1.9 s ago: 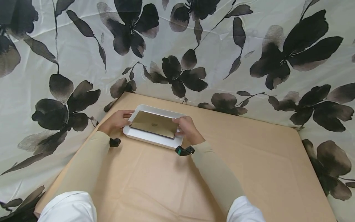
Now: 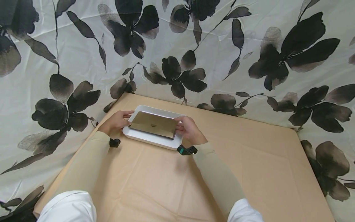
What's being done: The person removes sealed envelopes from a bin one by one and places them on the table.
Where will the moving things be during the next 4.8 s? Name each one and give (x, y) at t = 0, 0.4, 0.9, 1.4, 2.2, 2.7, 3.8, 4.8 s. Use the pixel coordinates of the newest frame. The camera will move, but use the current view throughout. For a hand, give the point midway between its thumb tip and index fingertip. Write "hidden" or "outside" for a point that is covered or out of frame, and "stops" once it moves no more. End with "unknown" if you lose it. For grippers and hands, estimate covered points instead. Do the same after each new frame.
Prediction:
gold envelope: (153, 125) (153, 125) (154, 125) (157, 124) (164, 122) (170, 123) (179, 124) (187, 124)
right hand: (175, 119) (174, 121) (171, 123) (176, 122) (184, 121) (191, 121) (200, 122) (208, 123)

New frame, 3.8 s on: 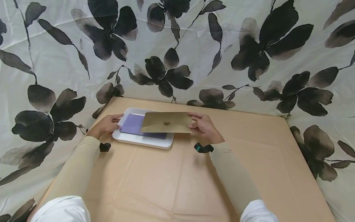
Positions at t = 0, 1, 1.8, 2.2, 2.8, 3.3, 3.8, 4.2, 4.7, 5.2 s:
gold envelope: (167, 123) (176, 122) (183, 122) (186, 123) (192, 124) (197, 123) (202, 123) (205, 123) (209, 124) (213, 124)
right hand: (188, 119) (196, 119) (204, 119) (207, 120) (213, 121) (219, 121) (223, 121) (226, 121) (230, 122) (234, 122)

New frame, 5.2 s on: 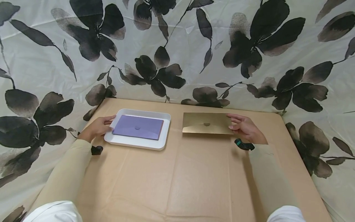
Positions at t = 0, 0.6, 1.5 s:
gold envelope: (207, 123) (213, 123) (223, 124)
right hand: (228, 121) (234, 121) (243, 123)

